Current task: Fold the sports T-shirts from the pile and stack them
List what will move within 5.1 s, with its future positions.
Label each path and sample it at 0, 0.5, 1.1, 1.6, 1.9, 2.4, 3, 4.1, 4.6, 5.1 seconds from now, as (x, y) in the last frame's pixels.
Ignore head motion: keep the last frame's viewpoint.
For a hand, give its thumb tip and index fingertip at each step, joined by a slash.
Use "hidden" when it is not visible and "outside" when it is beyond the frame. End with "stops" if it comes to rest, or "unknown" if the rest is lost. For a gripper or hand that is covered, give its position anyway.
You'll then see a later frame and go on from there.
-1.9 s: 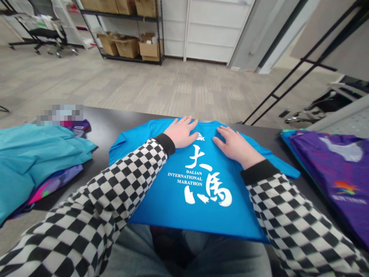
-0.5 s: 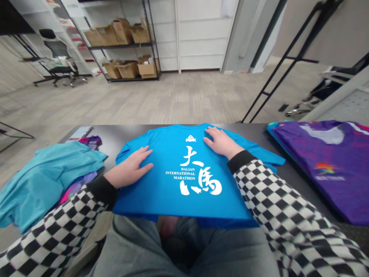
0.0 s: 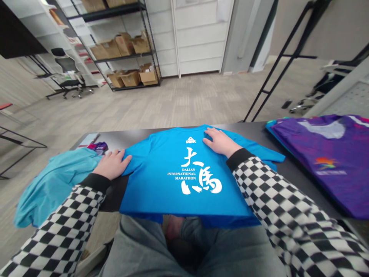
blue marathon T-shirt: (189, 173) (188, 173) (189, 173) (189, 173) (189, 173) (189, 173) (188, 178) (191, 178) (184, 169) (183, 166)
left hand: (131, 156)/(126, 152) (144, 156)/(137, 145) (153, 145)/(149, 136) (164, 148)/(159, 137) (182, 142)/(179, 133) (195, 148)/(193, 137) (195, 148)/(193, 137) (211, 139)/(206, 134) (241, 143)/(236, 133) (255, 163)/(256, 151)
right hand: (203, 139)/(203, 132) (203, 139)/(203, 132) (203, 139)/(203, 132) (203, 139)/(203, 132) (203, 139)/(203, 132) (222, 125)/(218, 120) (274, 157)/(264, 156) (271, 159)/(264, 155) (272, 160)/(265, 154) (273, 174)/(265, 171)

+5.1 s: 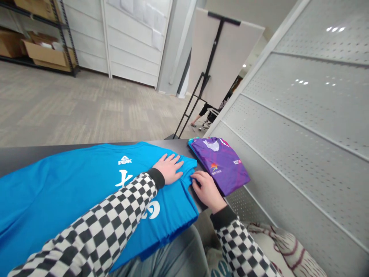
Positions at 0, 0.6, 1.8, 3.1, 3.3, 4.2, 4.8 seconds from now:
blue marathon T-shirt: (112, 192) (115, 190) (114, 190) (115, 189) (115, 189) (123, 194) (121, 193)
left hand: (183, 172)/(184, 162) (180, 166)/(180, 156) (179, 164)/(178, 152) (180, 166)/(180, 156) unknown
right hand: (194, 179)/(189, 178) (185, 170)/(183, 161) (182, 168)/(184, 158) (198, 175)/(194, 166) (197, 174)/(193, 166) (196, 172)/(194, 169) (196, 172)/(194, 169)

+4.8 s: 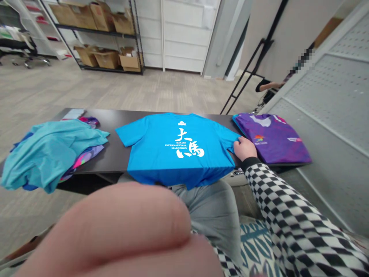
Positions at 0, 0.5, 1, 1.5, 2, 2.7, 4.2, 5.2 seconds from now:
blue marathon T-shirt: (179, 146) (186, 148) (184, 147) (180, 148) (181, 148) (182, 148) (181, 150) (196, 151)
right hand: (239, 142)/(237, 141) (239, 142)/(238, 140) (238, 141)/(238, 139) (247, 139)/(243, 136) (236, 169)/(232, 166) (237, 167)/(234, 161) (222, 222)/(216, 209) (219, 219)/(215, 213)

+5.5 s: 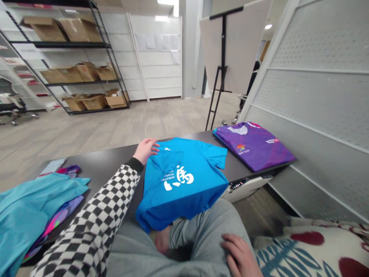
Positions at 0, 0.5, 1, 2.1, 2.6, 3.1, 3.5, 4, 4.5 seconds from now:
left hand: (157, 140)/(157, 142) (147, 149)/(151, 146) (150, 146)/(151, 148) (152, 146)/(153, 146) (153, 144)/(152, 146) (154, 142)/(156, 141) (156, 162)/(158, 163) (154, 165)/(157, 165) (154, 166)/(157, 165)
right hand: (227, 253)/(221, 246) (186, 183)/(179, 178) (181, 170)/(174, 171) (188, 154)/(188, 156) (185, 156)/(187, 157) (184, 155)/(186, 154) (147, 214)/(141, 211) (143, 205)/(141, 206) (160, 213)/(168, 209)

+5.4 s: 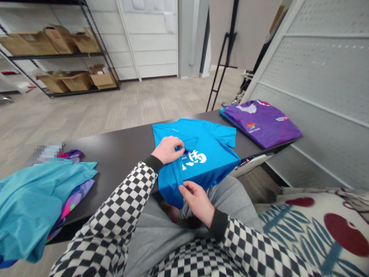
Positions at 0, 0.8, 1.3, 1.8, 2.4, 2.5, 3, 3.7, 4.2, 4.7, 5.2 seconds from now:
blue marathon T-shirt: (193, 155) (194, 157) (194, 156) (191, 155) (188, 153) (187, 154) (186, 152) (186, 154) (188, 156) (190, 155) (187, 156)
left hand: (184, 149)/(182, 150) (170, 143)/(169, 146) (167, 143)/(167, 138) (164, 139)/(164, 133) (153, 128)/(155, 127) (152, 127)/(154, 127) (154, 125)/(157, 122) (168, 135)/(165, 127) (171, 137)/(167, 128) (166, 133)/(162, 126) (168, 138)/(175, 138)
right hand: (178, 185)/(181, 192) (191, 177)/(189, 178) (192, 184)/(195, 169) (193, 134)/(196, 133) (192, 133)/(194, 135) (192, 132)/(192, 133) (191, 129)/(191, 128) (192, 130)/(192, 129) (203, 123)/(200, 121) unknown

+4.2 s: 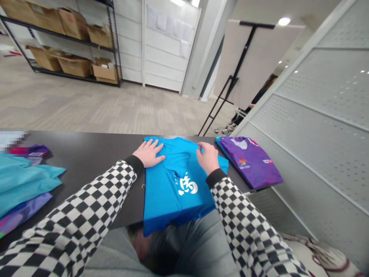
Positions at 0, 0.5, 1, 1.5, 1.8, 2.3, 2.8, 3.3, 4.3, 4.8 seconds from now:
blue marathon T-shirt: (179, 181) (182, 180) (180, 183) (168, 188) (172, 182) (172, 180) (172, 179) (173, 177) (178, 173) (174, 182)
left hand: (165, 155)/(163, 143) (161, 149)/(157, 139) (163, 157)/(170, 158) (162, 154)/(160, 150) (158, 159)/(157, 150) (155, 162)/(157, 153) (148, 160)/(149, 148) (178, 176)/(186, 163) (176, 176)/(177, 177) (203, 227)/(200, 214)

